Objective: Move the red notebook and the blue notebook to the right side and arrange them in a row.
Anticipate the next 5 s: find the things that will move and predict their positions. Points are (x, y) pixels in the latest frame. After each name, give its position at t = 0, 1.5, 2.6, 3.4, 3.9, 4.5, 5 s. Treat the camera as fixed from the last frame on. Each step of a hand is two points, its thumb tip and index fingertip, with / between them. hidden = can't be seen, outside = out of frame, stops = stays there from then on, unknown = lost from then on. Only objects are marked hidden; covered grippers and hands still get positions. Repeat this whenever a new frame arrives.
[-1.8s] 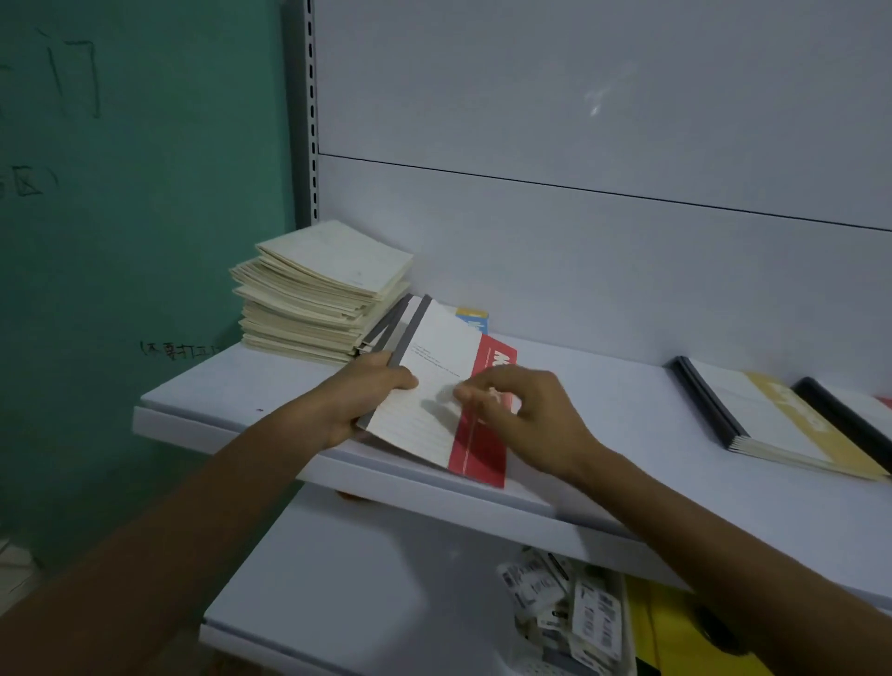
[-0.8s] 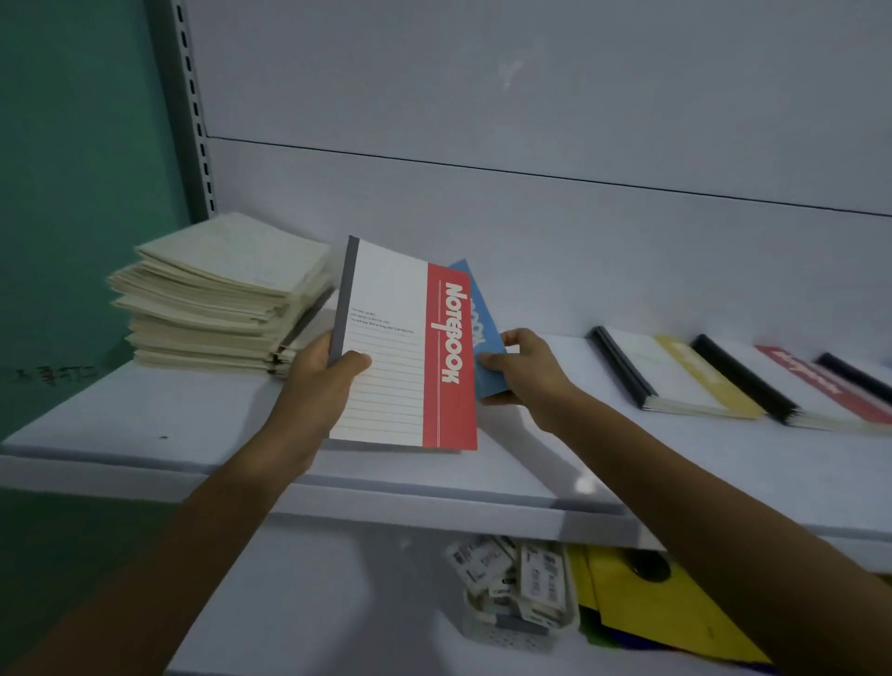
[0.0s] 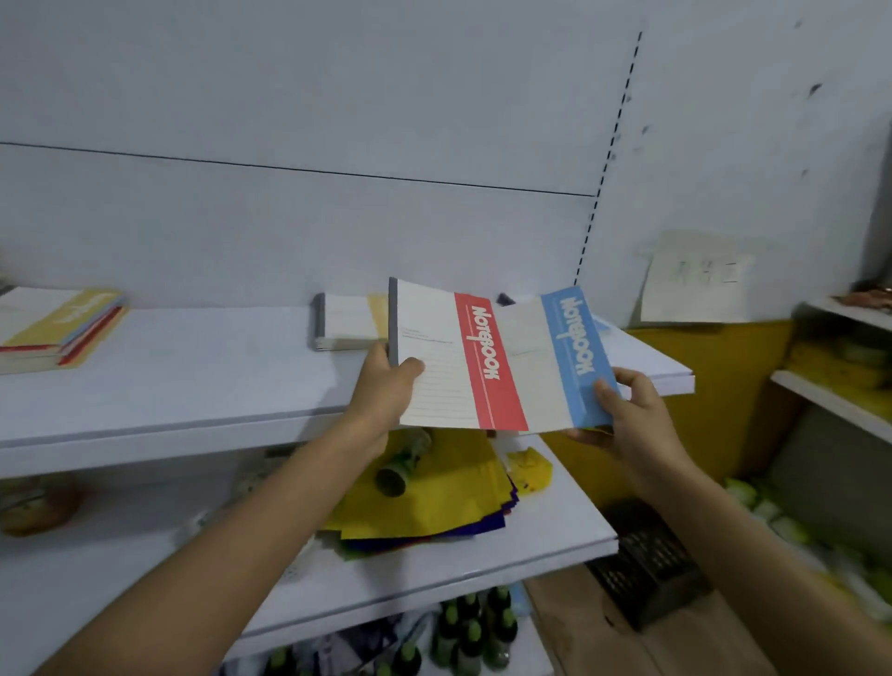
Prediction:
red-striped notebook: (453, 358) (453, 323) stops
blue-striped notebook: (551, 362) (555, 309) stops
left hand: (418, 356)/(414, 342) (503, 317)/(482, 312) (494, 323)/(479, 319) stops
right hand: (595, 376)/(598, 369) (591, 302)/(594, 301) (538, 319)/(538, 315) (542, 324)/(533, 318) (530, 326)/(532, 315) (538, 321)/(533, 311) (540, 323)/(533, 313)

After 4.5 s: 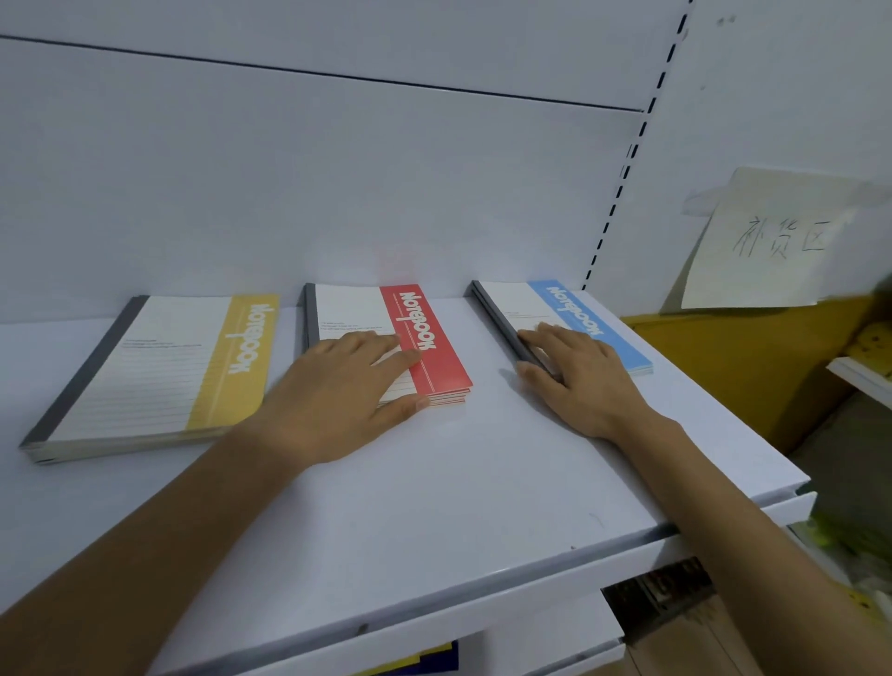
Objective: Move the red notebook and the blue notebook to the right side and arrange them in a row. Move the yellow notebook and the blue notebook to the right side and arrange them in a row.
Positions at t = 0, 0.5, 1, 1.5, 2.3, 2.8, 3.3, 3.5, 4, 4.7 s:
blue-striped notebook: (553, 323) (557, 324) (580, 335) stops
left hand: (429, 385)/(416, 353) (426, 395)/(420, 346) (417, 393)/(416, 353) (353, 437)/(340, 353) outside outside unknown
right hand: (525, 361)/(519, 329) (528, 362)/(520, 332) (527, 366)/(521, 336) (417, 325)/(424, 283) outside outside outside outside outside outside

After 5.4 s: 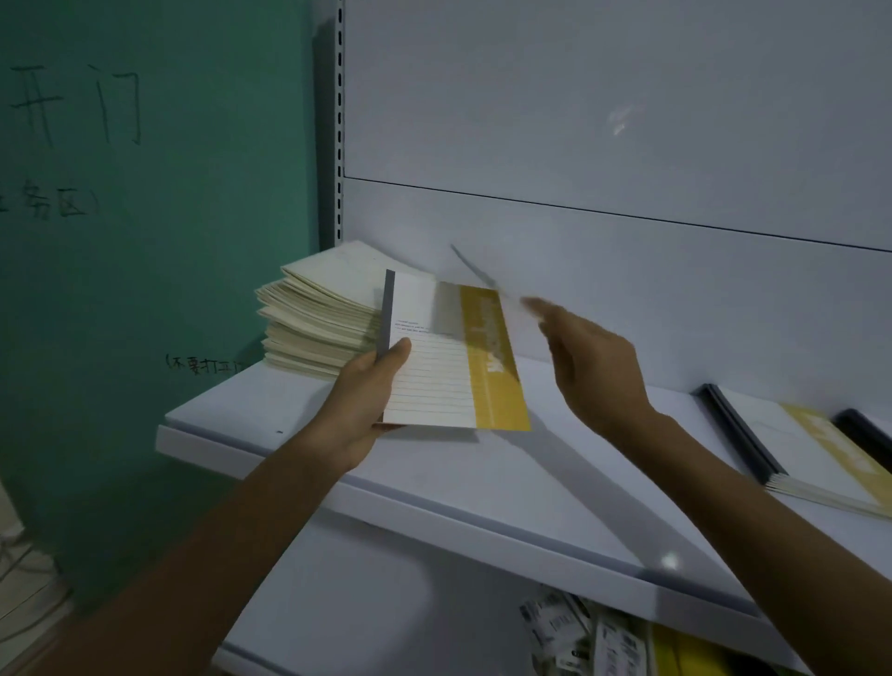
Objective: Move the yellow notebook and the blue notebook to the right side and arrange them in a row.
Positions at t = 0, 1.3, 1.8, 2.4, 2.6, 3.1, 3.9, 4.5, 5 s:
yellow-striped notebook: (449, 353) (843, 399) (872, 444) (833, 468) (814, 455) (802, 445) (796, 439) (805, 437) (800, 444)
blue-striped notebook: (491, 279) outside outside outside outside outside outside outside outside
left hand: (410, 341)/(423, 340) (859, 408)/(867, 396) outside outside outside/(868, 464) (884, 503)/(844, 451) outside outside outside
right hand: (549, 330)/(530, 298) outside outside outside outside outside outside outside outside

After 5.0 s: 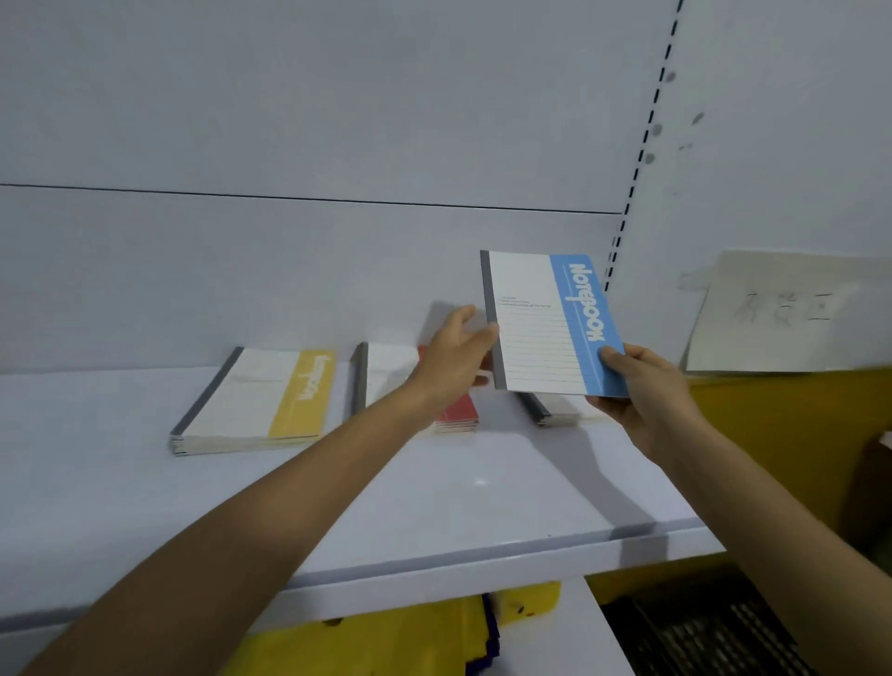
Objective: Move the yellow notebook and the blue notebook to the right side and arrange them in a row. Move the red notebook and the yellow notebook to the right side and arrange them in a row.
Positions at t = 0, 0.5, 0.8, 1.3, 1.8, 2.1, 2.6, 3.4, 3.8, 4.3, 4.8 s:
blue-striped notebook: (552, 323) (552, 381) (547, 381) (543, 379) (575, 374) stops
left hand: (494, 322)/(490, 312) (582, 420)/(543, 390) (568, 412)/(536, 394) (565, 413)/(534, 388) (505, 406)/(494, 358) (141, 476)/(142, 414) outside outside outside outside outside
right hand: (599, 350)/(602, 353) (613, 382)/(615, 386) (596, 383)/(605, 378) (598, 384)/(603, 388) (526, 351)/(532, 334) (274, 388)/(285, 368) outside outside outside outside outside

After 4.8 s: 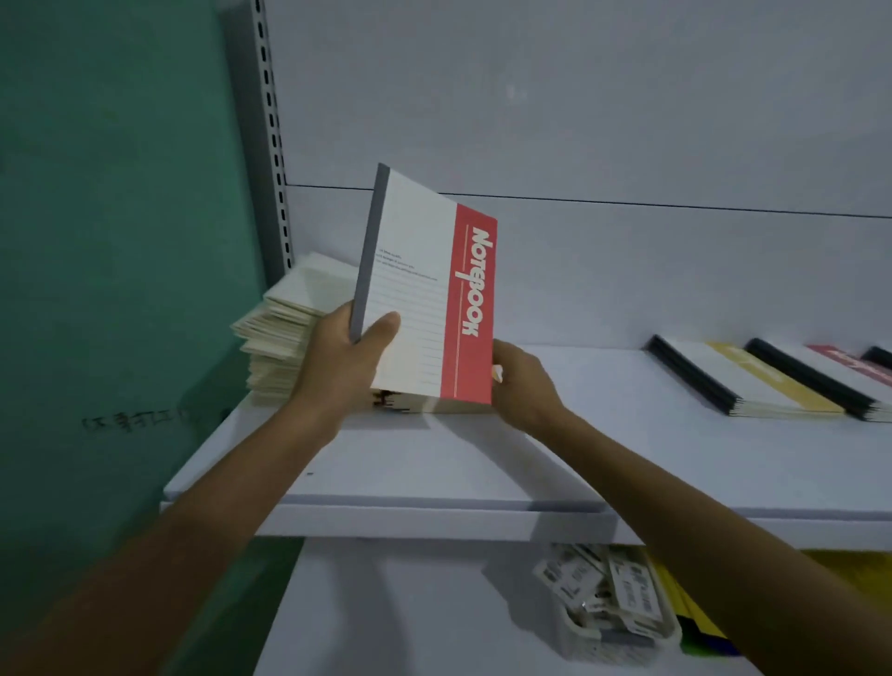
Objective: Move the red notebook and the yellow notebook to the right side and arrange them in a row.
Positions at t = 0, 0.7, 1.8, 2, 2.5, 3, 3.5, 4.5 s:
red-striped notebook: (426, 289) (388, 351) (810, 425) (755, 403) (644, 300) (599, 325) (686, 320) (808, 383)
yellow-striped notebook: (449, 352) (481, 362) outside outside (734, 356) (735, 371) stops
left hand: (395, 308)/(402, 294) (355, 375)/(356, 356) (874, 473)/(873, 464) (818, 443)/(806, 431) (667, 315)/(663, 303) (614, 335)/(608, 325) (706, 324)/(703, 317) outside/(844, 365)
right hand: (467, 369)/(470, 359) (495, 398)/(470, 374) outside outside (812, 375)/(763, 354) (744, 391)/(737, 384) (837, 335)/(798, 348) outside

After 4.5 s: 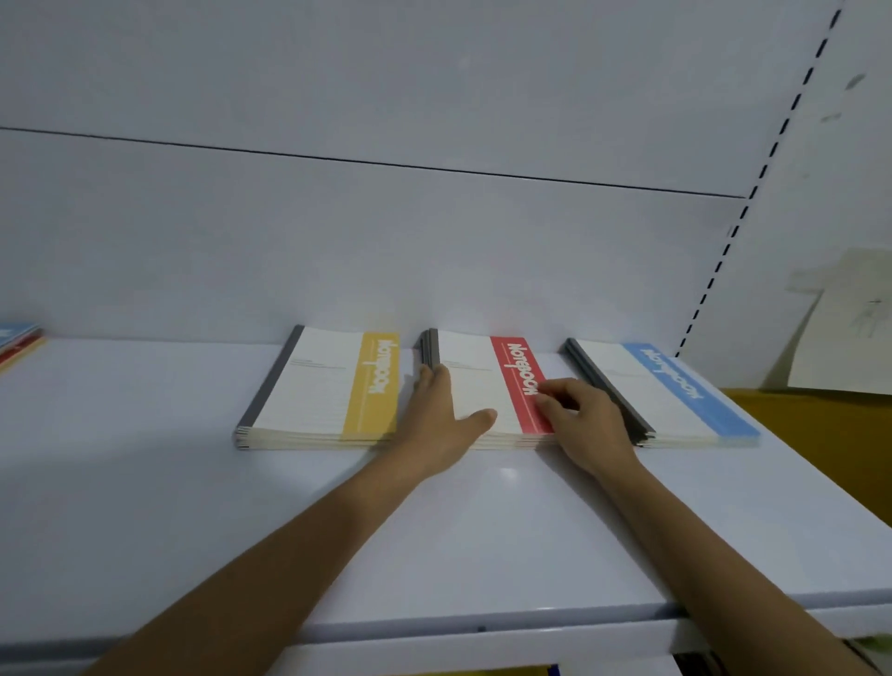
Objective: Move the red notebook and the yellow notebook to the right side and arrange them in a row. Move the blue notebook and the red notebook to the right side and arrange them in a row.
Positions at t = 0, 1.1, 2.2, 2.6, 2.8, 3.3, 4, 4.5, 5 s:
red-striped notebook: (485, 383) (458, 367) stops
blue-striped notebook: (14, 336) (14, 336) (14, 336) outside outside outside outside outside outside
left hand: (497, 407)/(465, 369) (454, 393)/(458, 365) outside outside outside outside outside outside outside
right hand: (535, 391)/(534, 383) (471, 369)/(469, 350) outside outside outside outside outside outside (176, 444)/(187, 405)

